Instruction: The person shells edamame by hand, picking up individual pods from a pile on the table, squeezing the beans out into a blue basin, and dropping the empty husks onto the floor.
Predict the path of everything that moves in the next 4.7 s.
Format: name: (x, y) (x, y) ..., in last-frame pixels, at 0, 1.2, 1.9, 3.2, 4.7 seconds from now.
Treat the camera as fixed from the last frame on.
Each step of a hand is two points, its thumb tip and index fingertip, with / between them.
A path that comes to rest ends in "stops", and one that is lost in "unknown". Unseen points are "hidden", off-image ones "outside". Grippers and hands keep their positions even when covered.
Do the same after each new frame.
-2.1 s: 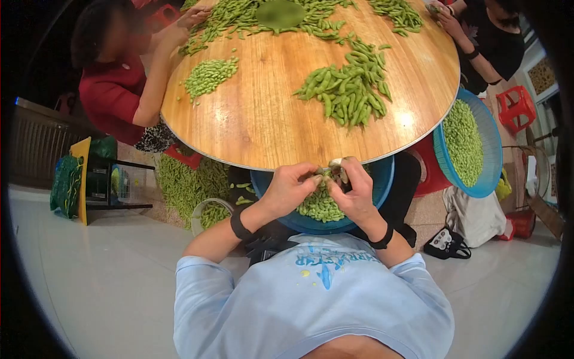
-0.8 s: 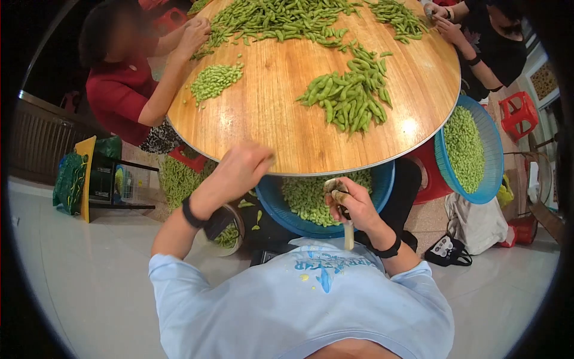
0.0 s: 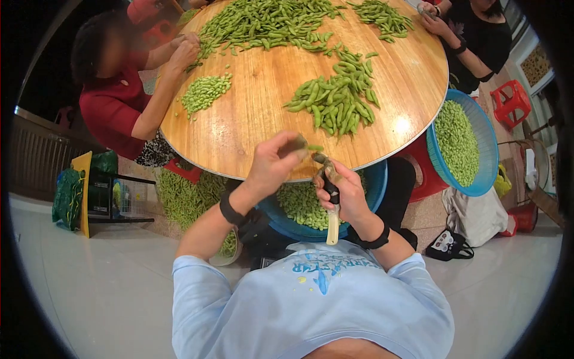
small knife with cream handle: (334, 215) (339, 227) (336, 180) (335, 200) (330, 214)
green edamame pod: (313, 148) (321, 169) (320, 174) (305, 201) hidden
left hand: (302, 153)/(301, 144) (311, 175)/(312, 163) (312, 179)/(314, 176) (295, 208)/(299, 200) (314, 167)/(313, 165)
right hand: (331, 170)/(317, 160) (333, 176)/(322, 165) (324, 178)/(326, 161) (323, 202)/(321, 194) (326, 177)/(317, 157)

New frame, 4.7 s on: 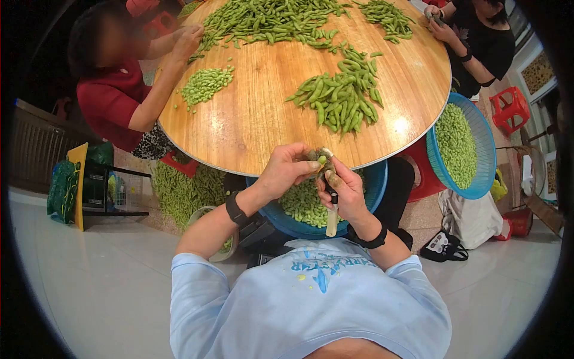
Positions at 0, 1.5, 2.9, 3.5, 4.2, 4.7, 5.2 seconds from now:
small knife with cream handle: (333, 212) (343, 200) (337, 220) (332, 205) (335, 232) (335, 234) (338, 214)
green edamame pod: (322, 161) (323, 175) (318, 175) (319, 180) hidden hidden hidden
green edamame pod: hidden hidden hidden hidden hidden (306, 106) (317, 146)
left hand: (317, 164)/(316, 162) (325, 185)/(325, 178) (314, 179)/(315, 178) (315, 173)/(319, 175) (271, 157)/(268, 154) (299, 110)/(297, 105) (314, 144)/(315, 141)
right hand: (330, 174)/(321, 153) (335, 181)/(334, 175) (327, 188)/(315, 169) (323, 190)/(320, 169) (324, 192)/(315, 192) (320, 201)/(314, 204) (342, 172)/(330, 160)

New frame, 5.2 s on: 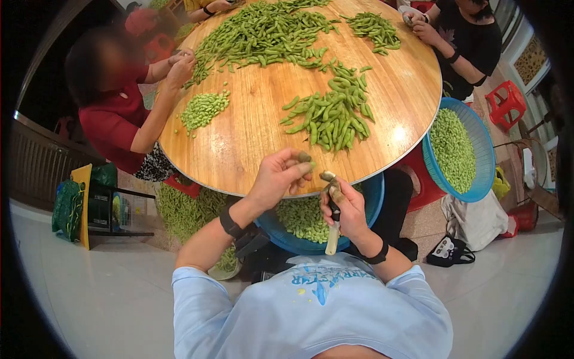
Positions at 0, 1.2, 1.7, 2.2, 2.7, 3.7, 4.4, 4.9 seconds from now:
small knife with cream handle: (334, 230) (329, 232) (334, 204) (326, 208) (324, 218) (330, 232) (334, 242) (336, 200)
green edamame pod: (309, 166) (315, 190) (319, 194) (309, 204) hidden hidden hidden hidden
green edamame pod: hidden hidden hidden hidden (293, 130) (315, 181) (317, 189) (317, 189)
left hand: (306, 165)/(307, 161) (312, 191)/(315, 187) (313, 193)/(315, 194) (304, 205)/(303, 210) (283, 141)/(283, 137) (311, 186)/(312, 180) (310, 195)/(312, 185) (310, 197)/(313, 193)
right hand: (335, 190)/(323, 179) (321, 201)/(315, 181) (321, 206)/(316, 187) (317, 210)/(314, 195) (317, 222)/(310, 206) (325, 196)/(316, 176) (328, 195)/(317, 188) (323, 199)/(323, 184)

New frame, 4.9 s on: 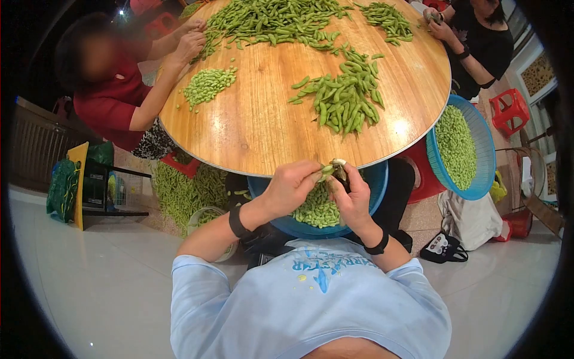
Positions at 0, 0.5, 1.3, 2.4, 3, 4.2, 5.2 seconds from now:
small knife with cream handle: (343, 182) (346, 187) (346, 222) (344, 221) (347, 227) (346, 183) (345, 196)
green edamame pod: hidden hidden hidden (333, 162) (334, 173) (332, 170) (326, 198)
left hand: (318, 178)/(321, 173) (313, 184)/(313, 173) (279, 171)/(271, 170) (327, 172)/(329, 163) (322, 177)/(329, 170) (323, 179)/(324, 176) (322, 204)/(328, 191)
right hand: (331, 181)/(332, 166) (339, 185)/(341, 172) (323, 201)/(321, 201) (346, 174)/(332, 159) (346, 180)/(333, 171) (333, 181)/(339, 162) (338, 201)/(338, 191)

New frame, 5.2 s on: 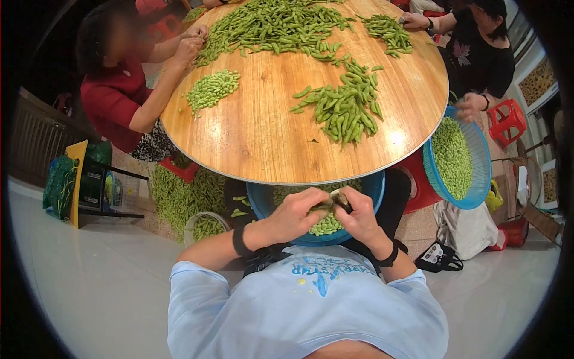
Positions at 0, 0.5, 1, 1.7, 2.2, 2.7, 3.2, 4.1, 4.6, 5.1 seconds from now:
small knife with cream handle: (343, 204) (345, 229) (344, 216) (338, 218) (341, 229) (335, 232) (345, 180) (341, 194) (353, 214) (345, 221)
green edamame pod: hidden hidden (316, 130) (333, 164) (327, 172) (330, 164) (331, 170) (327, 186) (334, 188) (331, 189)
left hand: (320, 211)/(327, 199) (317, 117)/(313, 113) (311, 135)/(310, 134) (323, 168)/(323, 166) (321, 177)/(319, 169) (319, 172)/(320, 166) (318, 183)/(322, 177) (322, 193)/(323, 189) stops
right hand: (336, 208)/(336, 199) (334, 199)/(325, 195) (349, 173)/(338, 160) (339, 174)/(328, 160) (339, 177)/(328, 170) (337, 179)/(329, 175) (333, 181)/(341, 161) (331, 192)/(334, 177) (338, 192)/(339, 179) (337, 189)/(337, 192)

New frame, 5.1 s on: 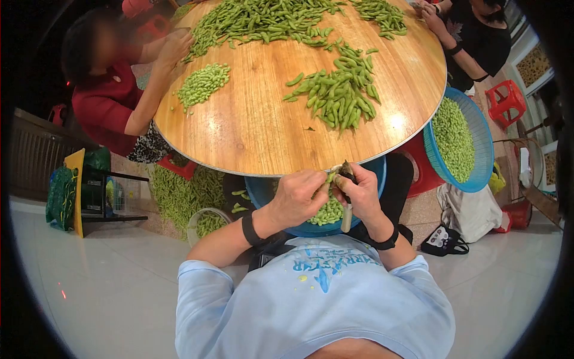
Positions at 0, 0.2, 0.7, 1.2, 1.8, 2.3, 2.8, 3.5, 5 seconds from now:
small knife with cream handle: (347, 211) (344, 213) (343, 181) (346, 210) (343, 229) (346, 209) (342, 211) (350, 207) (346, 180)
green edamame pod: (330, 179) (328, 179) (322, 177) (315, 189) hidden hidden hidden hidden hidden
green edamame pod: hidden hidden hidden hidden (298, 79) (325, 126) (332, 150) (334, 154) (331, 174)
left hand: (322, 187)/(322, 181) (323, 188)/(322, 183) (319, 181)/(316, 183) (306, 194)/(306, 192) (292, 81)/(290, 77) (315, 131)/(316, 125) (323, 156)/(325, 154) (328, 160)/(330, 155) (317, 191)/(316, 185)
right hand: (336, 178)/(337, 181) (335, 179)/(336, 182) (333, 180)/(336, 166) (330, 189)/(330, 180) (330, 191)/(323, 195) (346, 166)/(332, 158) (341, 169)/(328, 149) (344, 171)/(330, 150) (332, 182)/(335, 162)

